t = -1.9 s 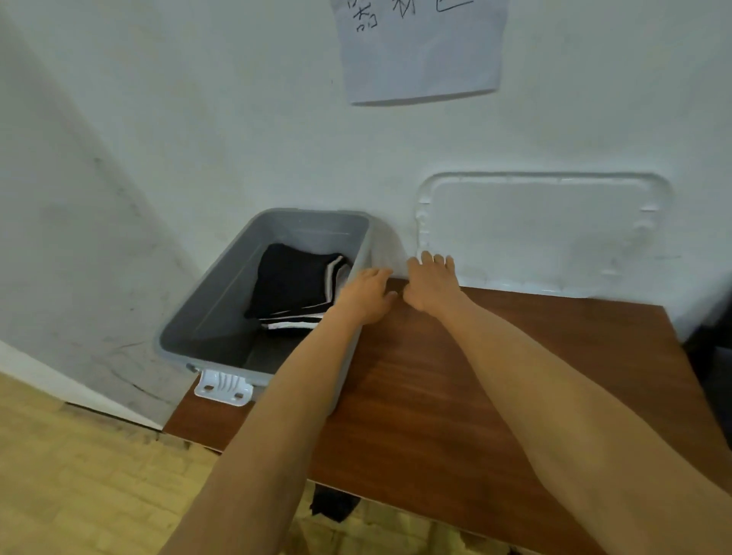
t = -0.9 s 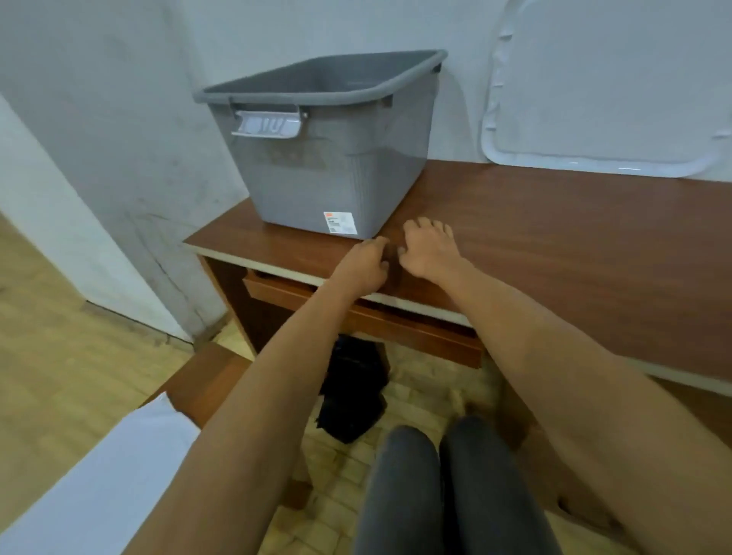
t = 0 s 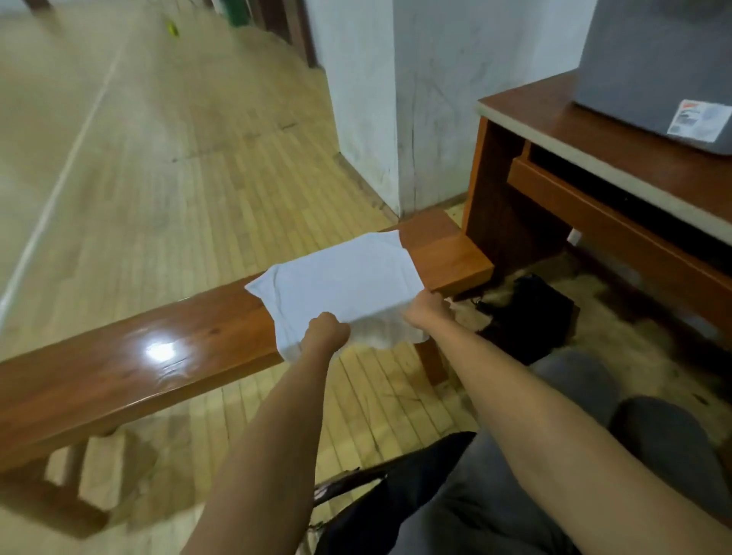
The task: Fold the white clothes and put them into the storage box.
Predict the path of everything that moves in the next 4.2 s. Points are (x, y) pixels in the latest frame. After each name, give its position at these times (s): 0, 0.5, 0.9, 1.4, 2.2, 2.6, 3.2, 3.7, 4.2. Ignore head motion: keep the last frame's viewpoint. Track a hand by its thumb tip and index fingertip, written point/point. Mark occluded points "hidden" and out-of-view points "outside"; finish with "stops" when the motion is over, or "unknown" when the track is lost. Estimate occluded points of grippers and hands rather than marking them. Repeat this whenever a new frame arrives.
white tank top: (341, 286) (350, 297) (348, 309) (359, 328) (359, 289) (381, 249) (455, 206) (711, 199) outside
left hand: (340, 324)/(333, 329) (306, 349)/(294, 360) (329, 327)/(339, 334) (335, 394)/(322, 387) (333, 381)/(333, 383) (342, 273)/(346, 281) (508, 164)/(486, 171) outside outside
right hand: (404, 308)/(416, 303) (407, 309)/(416, 316) (392, 301)/(399, 314) (429, 364)/(445, 354) (425, 301)/(426, 303) (481, 224)/(482, 230) outside unknown

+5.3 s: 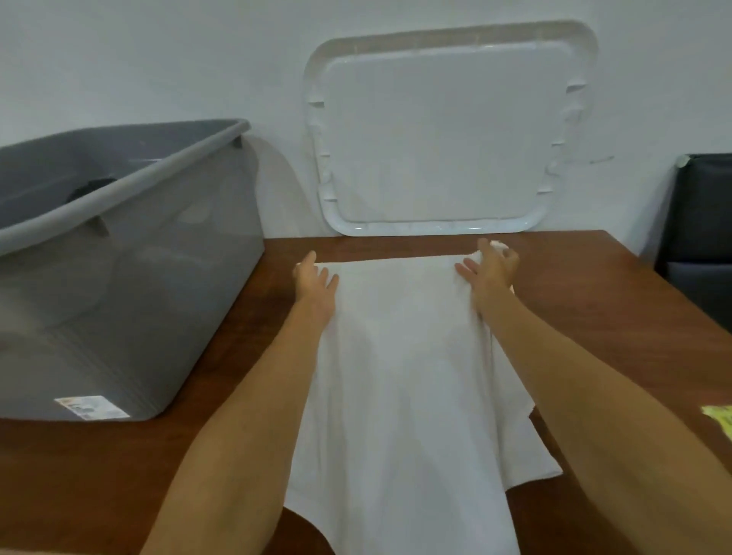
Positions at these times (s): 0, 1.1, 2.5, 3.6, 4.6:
white tank top: (409, 395) (412, 379) (428, 403) (419, 458) outside
left hand: (318, 253)/(313, 258) (382, 274)/(351, 256) (366, 368)/(335, 335) (331, 483)/(310, 429) outside
right hand: (474, 243)/(491, 248) (438, 269)/(460, 252) (544, 364)/(559, 332) (581, 452)/(620, 415) outside

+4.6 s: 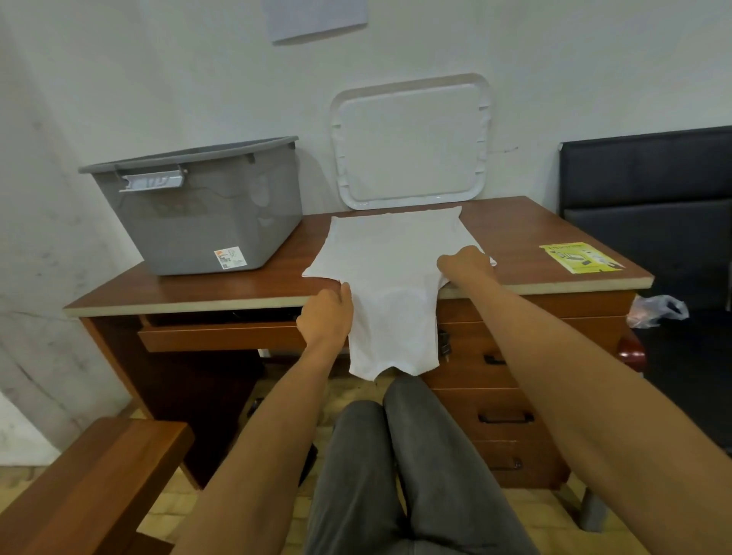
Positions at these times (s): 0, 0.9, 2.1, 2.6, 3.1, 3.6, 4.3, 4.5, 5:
white tank top: (393, 277) (391, 269) (393, 236) (393, 236) (395, 244) (394, 248) (391, 237) stops
left hand: (344, 281)/(340, 311) (353, 295)/(357, 296) (347, 211)/(344, 217) (358, 217)/(354, 219) (361, 215)/(357, 211) (380, 242)/(370, 233) (331, 258)/(315, 253) (319, 272)/(311, 272) (308, 258)/(305, 261)
right hand: (445, 266)/(450, 272) (422, 284)/(417, 283) (425, 211)/(428, 216) (423, 214)/(422, 214) (434, 220)/(434, 212) (404, 239)/(408, 229) (435, 234)/(468, 235) (449, 254)/(478, 248) (474, 250)/(473, 252)

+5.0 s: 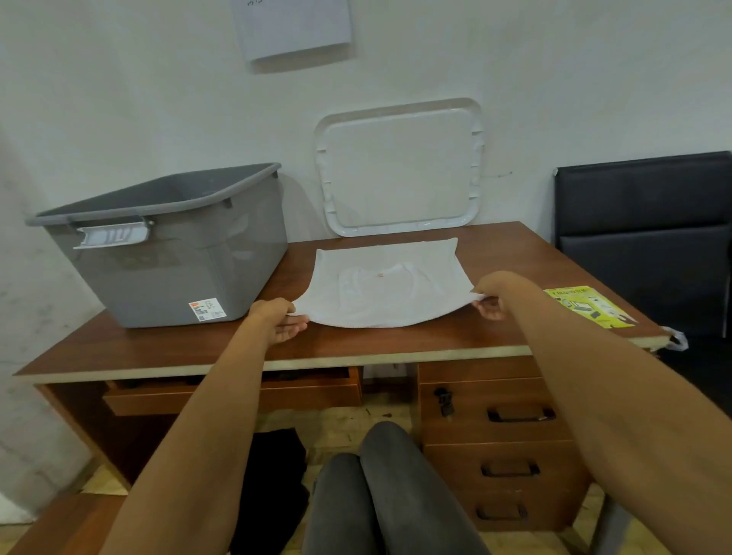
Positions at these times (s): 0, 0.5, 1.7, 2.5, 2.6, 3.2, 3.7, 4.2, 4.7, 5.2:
white tank top: (387, 286) (385, 270) (385, 262) (384, 266) (385, 266) (387, 280) (398, 283) stops
left hand: (293, 312)/(291, 313) (290, 274)/(293, 271) (312, 243)/(315, 248) (371, 257)/(368, 250) (373, 257)/(368, 248) (372, 273)/(365, 262) (343, 284)/(341, 280) (309, 289)/(301, 286) (328, 256)/(320, 262) (372, 233)/(367, 227)
right hand: (475, 300)/(475, 304) (475, 253)/(469, 252) (443, 226)/(452, 227) (387, 249)/(393, 243) (385, 252)/(391, 244) (388, 265)/(395, 254) (354, 286)/(357, 283) (318, 317)/(322, 305) (361, 286)/(348, 285) (407, 269)/(398, 265)

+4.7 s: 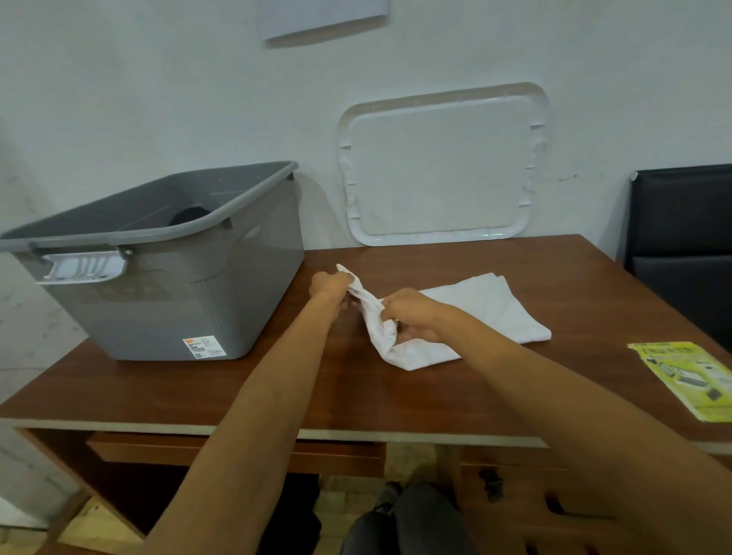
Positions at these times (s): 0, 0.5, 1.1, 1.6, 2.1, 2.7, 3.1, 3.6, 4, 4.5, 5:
white tank top: (440, 320) (446, 318) (494, 308) (509, 309) (472, 308) (453, 319) (453, 326) (456, 337) (450, 340) (451, 323) (411, 205)
left hand: (351, 281)/(341, 286) (407, 257)/(399, 248) (465, 264)/(460, 250) (496, 271)/(477, 248) (475, 312)/(465, 283) (444, 300)/(439, 285) (435, 303)/(426, 299) (440, 325)/(429, 308) (427, 335)/(400, 311) (420, 301)/(412, 302) (377, 211)/(372, 219)
right hand: (392, 332)/(376, 329) (451, 310)/(439, 303) (516, 310)/(501, 304) (541, 314)/(529, 311) (488, 299)/(488, 298) (455, 305)/(460, 291) (455, 311)/(461, 297) (453, 327)/(457, 310) (475, 328)/(504, 319) (466, 291)/(471, 293) (437, 209)/(444, 221)

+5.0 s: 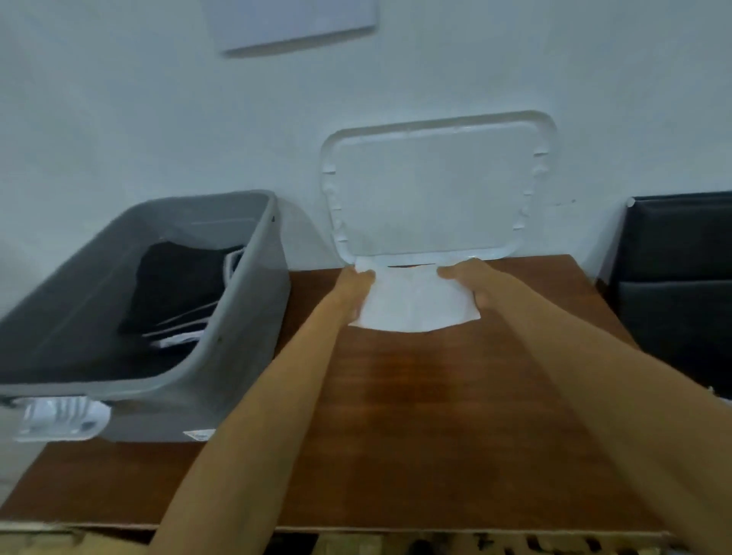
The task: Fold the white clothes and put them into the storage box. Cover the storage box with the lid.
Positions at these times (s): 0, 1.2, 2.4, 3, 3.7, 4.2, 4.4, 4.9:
white tank top: (412, 299) (171, 241) (205, 275) (204, 277) (173, 283) stops
left hand: (371, 274)/(364, 274) (109, 219)/(105, 221) (187, 266)/(184, 247) (188, 266)/(185, 251) (251, 171)/(250, 182) (388, 121)/(389, 105) (405, 124)/(409, 104) (416, 131)/(414, 120)
right hand: (435, 274)/(441, 279) (186, 204)/(197, 207) (198, 272)/(220, 255) (194, 270)/(213, 253) (265, 195)/(276, 184) (397, 133)/(399, 149) (422, 109)/(417, 125) (424, 124)/(422, 125)

